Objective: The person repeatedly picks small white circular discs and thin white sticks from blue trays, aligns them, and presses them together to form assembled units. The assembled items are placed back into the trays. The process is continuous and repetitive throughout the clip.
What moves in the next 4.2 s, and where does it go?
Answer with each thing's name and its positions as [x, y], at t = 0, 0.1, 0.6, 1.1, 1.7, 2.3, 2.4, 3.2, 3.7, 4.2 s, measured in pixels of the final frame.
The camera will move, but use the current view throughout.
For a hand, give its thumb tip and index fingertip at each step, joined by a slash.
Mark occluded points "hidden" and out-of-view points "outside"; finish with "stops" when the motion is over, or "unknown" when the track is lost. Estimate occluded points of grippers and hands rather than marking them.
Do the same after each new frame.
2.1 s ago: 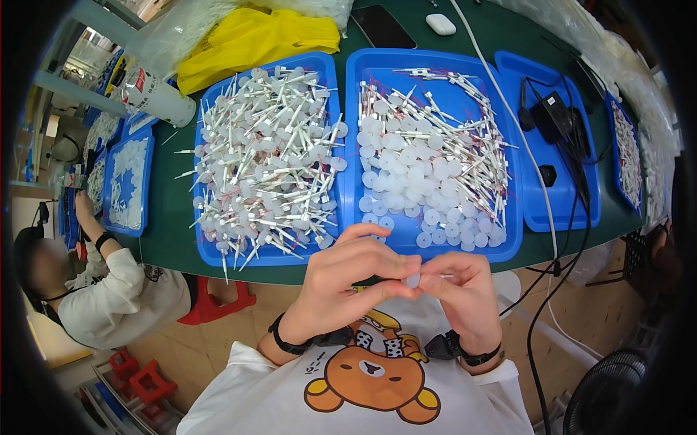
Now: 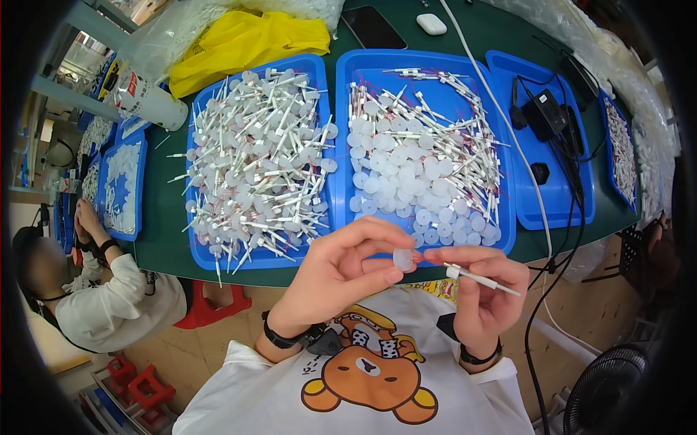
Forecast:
translucent white disc: [403, 260] [402, 261] [407, 264] [410, 274] [415, 291] [350, 264] [267, 214] hidden hidden hidden
thin white stick with red wires: [479, 279] [482, 277] [475, 281] [447, 285] [430, 288] [380, 255] [289, 219] hidden hidden hidden
left hand: [394, 278]/[407, 242] [395, 281]/[404, 243] [396, 285]/[408, 248] [399, 289]/[412, 262] [406, 302]/[414, 279] [339, 268]/[333, 247] [271, 227]/[251, 205] [379, 239]/[388, 220] [378, 222]/[390, 202] [389, 227]/[391, 208]
right hand: [458, 277]/[474, 263] [456, 278]/[473, 265] [443, 282]/[456, 269] [430, 286]/[440, 274] [427, 292]/[437, 286] [403, 268]/[404, 245] [430, 249]/[436, 220] [476, 197]/[478, 186] [471, 207]/[478, 200] [496, 216]/[500, 198]

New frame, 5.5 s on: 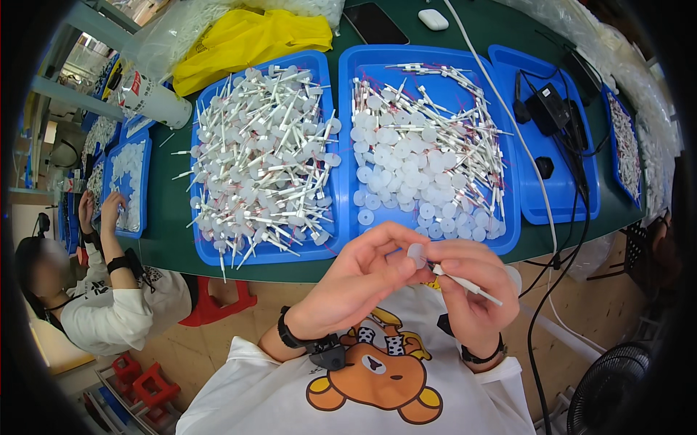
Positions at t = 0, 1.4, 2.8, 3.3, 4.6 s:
translucent white disc: [417, 254] [359, 249] hidden hidden hidden
thin white stick with red wires: [467, 285] [389, 243] hidden hidden hidden
thin white stick with red wires: hidden hidden [498, 180] [492, 200] [446, 233]
left hand: [406, 265]/[422, 240] [356, 262]/[346, 231] [428, 229]/[422, 212] [440, 235]/[432, 218] [430, 278]/[446, 251]
right hand: [430, 274]/[441, 256] [425, 268]/[428, 240] [498, 196]/[501, 191] [515, 213]/[516, 205] [454, 244]/[432, 226]

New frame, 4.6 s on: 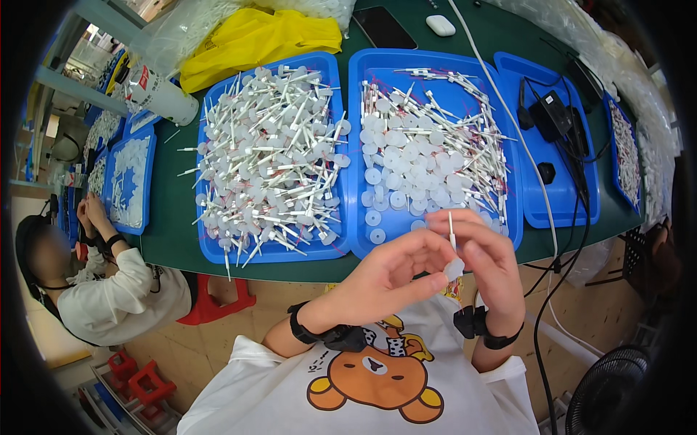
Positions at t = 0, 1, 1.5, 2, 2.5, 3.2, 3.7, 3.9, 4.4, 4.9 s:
translucent white disc: [454, 269] [423, 214] hidden hidden hidden hidden hidden hidden hidden hidden
thin white stick with red wires: [452, 234] [447, 237] [445, 238] [443, 240] [446, 240] [446, 244] [444, 246] [442, 248] [441, 251] [439, 255]
short white sleeve tube: [453, 240] [466, 186] [509, 232] [505, 234] [488, 237] [487, 240] [484, 241] [483, 243] [484, 245] [475, 249]
left hand: [437, 278]/[452, 252] [413, 216]/[427, 211] [435, 241]/[435, 232] [425, 240]/[425, 234] [422, 250]/[428, 237] [416, 253]/[428, 240] [415, 254]/[428, 243] [417, 259]/[427, 246] stops
right hand: [460, 245]/[439, 228] [461, 189]/[462, 179] [508, 232]/[507, 216] [504, 237]/[505, 223] [487, 241]/[489, 226] [486, 246]/[489, 229] [481, 247]/[486, 229] [480, 249]/[483, 231] [481, 251]/[485, 233] [471, 255]/[473, 238]

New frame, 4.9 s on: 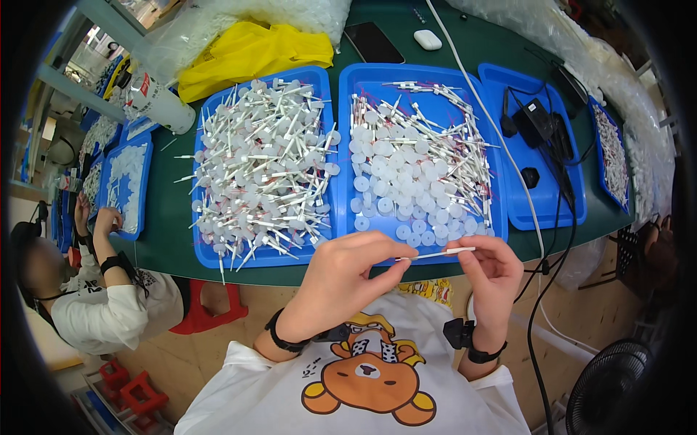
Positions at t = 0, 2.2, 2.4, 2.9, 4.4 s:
thin white stick with red wires: [426, 257] [428, 311] [420, 309] [430, 311] [442, 292]
short white sleeve tube: [461, 250] [434, 309] [433, 310] [432, 310] [445, 292]
left hand: [403, 264]/[414, 252] [398, 313]/[401, 307] [400, 313]/[402, 304] [404, 315]/[405, 309] [402, 300]/[401, 293]
right hand: [458, 256]/[459, 240] [413, 310]/[419, 304] [415, 312]/[419, 303] [414, 318]/[423, 308] [417, 301]/[425, 286]

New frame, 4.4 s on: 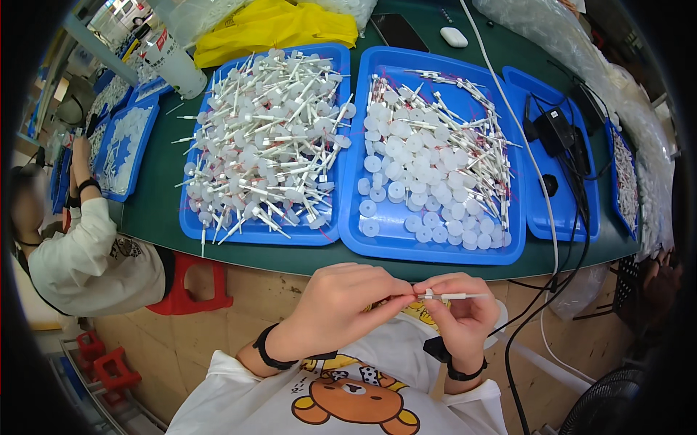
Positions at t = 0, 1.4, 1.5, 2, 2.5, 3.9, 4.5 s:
translucent white disc: hidden [396, 293] [399, 296] [400, 294] [403, 305] [400, 325] [222, 176]
thin white stick with red wires: [452, 296] [472, 317] [473, 315] [463, 324] [456, 313] hidden [247, 156]
short white sleeve tube: [455, 296] [475, 318] [475, 317] [465, 324] [458, 313] hidden [248, 155]
left hand: [405, 301]/[404, 293] [387, 312]/[398, 273] [389, 318]/[399, 278] [391, 314]/[401, 279] [394, 321]/[409, 290] [392, 333]/[405, 309] [231, 189]/[216, 167]
right hand: [421, 304]/[433, 286] [431, 317]/[450, 302] [432, 317]/[450, 301] [421, 327]/[441, 308] [413, 317]/[434, 299] [404, 320]/[404, 323] [460, 275]/[456, 264]

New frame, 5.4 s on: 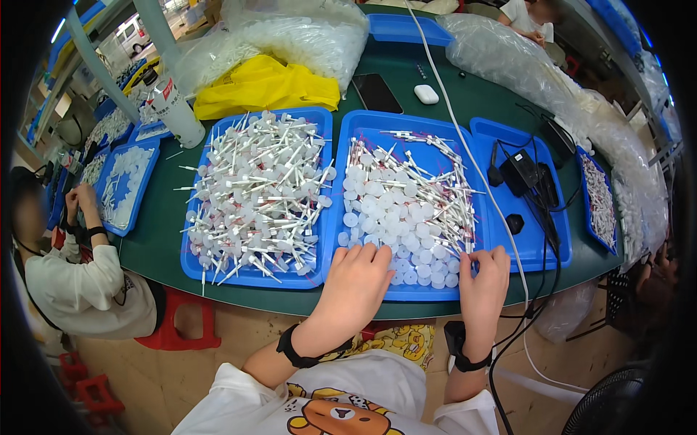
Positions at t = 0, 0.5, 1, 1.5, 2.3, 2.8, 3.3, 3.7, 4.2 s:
translucent white disc: hidden [385, 274] [389, 303] [399, 316] [397, 316] [393, 323] [387, 334] [384, 338] [225, 207]
thin white stick with red wires: [469, 246] [474, 273] [473, 311] [465, 310] [435, 308] [432, 324] [426, 334] [420, 337] [247, 193]
left hand: [388, 274]/[385, 262] [383, 283]/[383, 264] [379, 310]/[395, 289] [389, 324]/[404, 301] [388, 333]/[396, 299] [389, 339]/[393, 313] [387, 347]/[386, 321] [383, 353]/[385, 326] [242, 222]/[223, 201]
right hand: [466, 258]/[475, 259] [468, 293]/[470, 290] [447, 320]/[450, 309] [431, 318]/[442, 300] [402, 318]/[413, 304] [401, 331]/[413, 316] [388, 339]/[406, 327] [382, 345]/[397, 332] [414, 318]/[419, 297]

